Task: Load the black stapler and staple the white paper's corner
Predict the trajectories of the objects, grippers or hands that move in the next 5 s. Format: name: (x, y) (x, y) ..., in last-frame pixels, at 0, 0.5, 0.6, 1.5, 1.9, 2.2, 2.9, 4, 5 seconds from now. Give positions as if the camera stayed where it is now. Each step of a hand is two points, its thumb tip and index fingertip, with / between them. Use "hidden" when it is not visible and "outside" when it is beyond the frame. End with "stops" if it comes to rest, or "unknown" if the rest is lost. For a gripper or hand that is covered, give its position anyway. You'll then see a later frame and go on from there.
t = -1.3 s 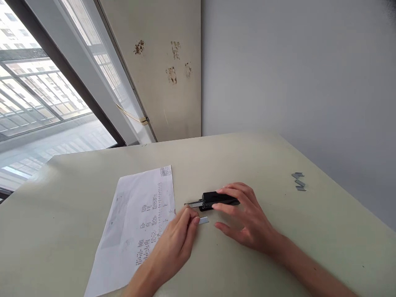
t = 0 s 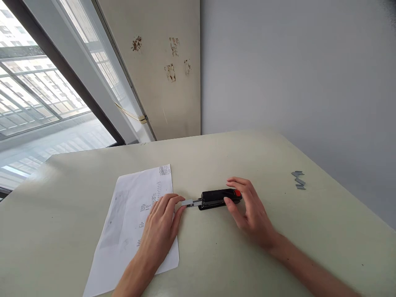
strip of staples: (184, 203) (189, 204) (189, 204) (190, 204) (191, 204) (204, 217) (209, 227) (190, 204) (191, 204)
left hand: (183, 207)/(185, 202) (185, 209)/(187, 204) (185, 209)/(187, 204) (186, 208)/(190, 205) (184, 205)/(187, 206) (199, 216)/(200, 215) (205, 231)/(208, 224) (188, 207)/(190, 205) (190, 208)/(191, 205)
right hand: (229, 200)/(226, 186) (227, 199)/(224, 188) (227, 200)/(223, 189) (225, 201)/(221, 190) (226, 204)/(221, 191) (217, 221)/(212, 216) (217, 228)/(219, 236) (216, 233)/(213, 238) (216, 234)/(213, 239)

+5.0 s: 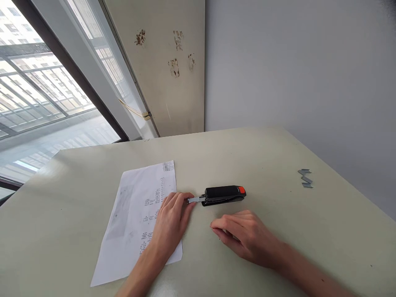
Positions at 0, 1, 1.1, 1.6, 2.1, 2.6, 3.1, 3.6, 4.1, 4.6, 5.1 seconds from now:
black stapler: (223, 195) (222, 196) (222, 196) (221, 195) (220, 198) (220, 207) (221, 206) (226, 198) (236, 188) (235, 190) (233, 198)
white printed paper: (142, 218) (142, 218) (142, 218) (153, 227) (162, 234) (162, 235) (163, 234) (173, 225) (174, 239) (176, 254) (182, 256)
left hand: (193, 203)/(194, 200) (164, 189)/(157, 179) (162, 190)/(155, 179) (188, 208)/(179, 213) (199, 212)/(192, 219) (205, 215)/(200, 224) (206, 215)/(199, 223) (179, 183)/(175, 175) (172, 188)/(168, 181) (181, 199)/(174, 191) (184, 200)/(179, 195)
right hand: (219, 229)/(216, 233) (226, 202)/(223, 185) (224, 204)/(221, 186) (224, 200)/(223, 184) (222, 204)/(220, 189) (219, 211)/(217, 199) (218, 211)/(217, 200) (224, 200)/(226, 192) (233, 190)/(236, 181) (232, 193)/(235, 183) (227, 201)/(229, 192)

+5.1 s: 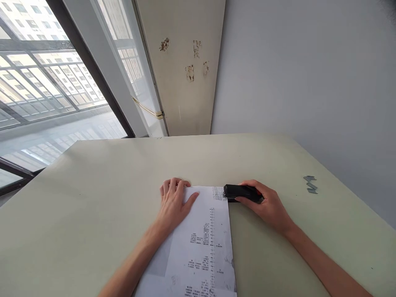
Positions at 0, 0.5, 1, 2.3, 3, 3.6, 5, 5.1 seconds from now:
black stapler: (243, 194) (243, 193) (240, 194) (238, 195) (237, 196) stops
white printed paper: (194, 243) (197, 240) (205, 240) (207, 246) stops
left hand: (196, 193)/(191, 188) (204, 209)/(207, 191) (211, 212)/(213, 195) stops
right hand: (238, 196)/(239, 188) (241, 192)/(238, 186) (229, 169)/(223, 168) (223, 174)/(220, 174) (223, 173)/(219, 176) (220, 175)/(218, 178) (218, 176)/(214, 177) (218, 177)/(215, 174)

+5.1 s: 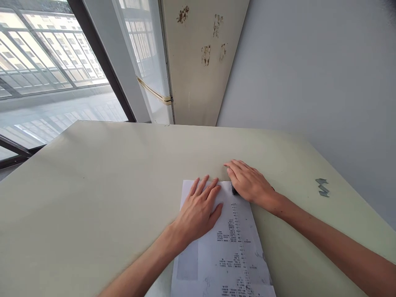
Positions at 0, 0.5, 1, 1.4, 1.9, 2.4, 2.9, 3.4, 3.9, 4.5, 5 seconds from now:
black stapler: (246, 190) (252, 190) (252, 190) (250, 186) (251, 177) stops
white printed paper: (218, 239) (218, 239) (214, 240) (204, 247) (207, 242) (217, 246) (227, 249) (262, 242) (295, 214) (295, 195) (299, 195)
right hand: (230, 170)/(225, 168) (227, 169)/(224, 164) (242, 189)/(237, 182) (244, 188)/(241, 179) (256, 184)/(250, 176) (252, 226)/(243, 210) (258, 227)/(253, 237) (301, 208)/(298, 208) (292, 175)/(304, 163) (273, 176)/(274, 166) (252, 184)/(248, 173)

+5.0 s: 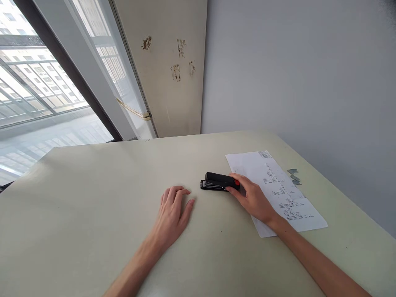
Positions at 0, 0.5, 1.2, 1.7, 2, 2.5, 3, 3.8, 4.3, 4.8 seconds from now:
black stapler: (220, 182) (204, 194) (204, 192) (198, 209) (196, 215) (199, 203) (207, 193) (196, 185) (158, 158) (156, 157)
strip of staples: hidden hidden (179, 197) (176, 201) (174, 204) (171, 209) hidden hidden (158, 208) (163, 202)
left hand: (191, 201)/(192, 195) (191, 201)/(185, 187) (160, 181)/(174, 183) (158, 179)/(173, 182) (168, 185)/(179, 183) (170, 190)/(178, 185) (178, 189)/(176, 180) (165, 186)/(162, 191) (150, 187)/(155, 188) (151, 186)/(164, 178)
right hand: (229, 187)/(226, 177) (219, 193)/(210, 187) (219, 192)/(212, 189) (210, 209)/(205, 213) (208, 210)/(195, 213) (212, 208)/(204, 197) (216, 200)/(214, 189) (202, 190)/(199, 183) (161, 160)/(161, 154) (175, 177)/(174, 166)

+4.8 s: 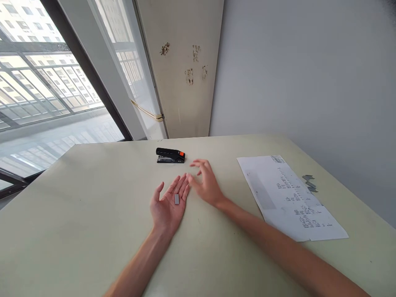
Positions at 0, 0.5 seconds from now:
strip of staples: (177, 199) (189, 198)
left hand: (167, 183)/(178, 176) (176, 181)/(188, 176)
right hand: (189, 176)/(188, 165) (190, 206)/(189, 196)

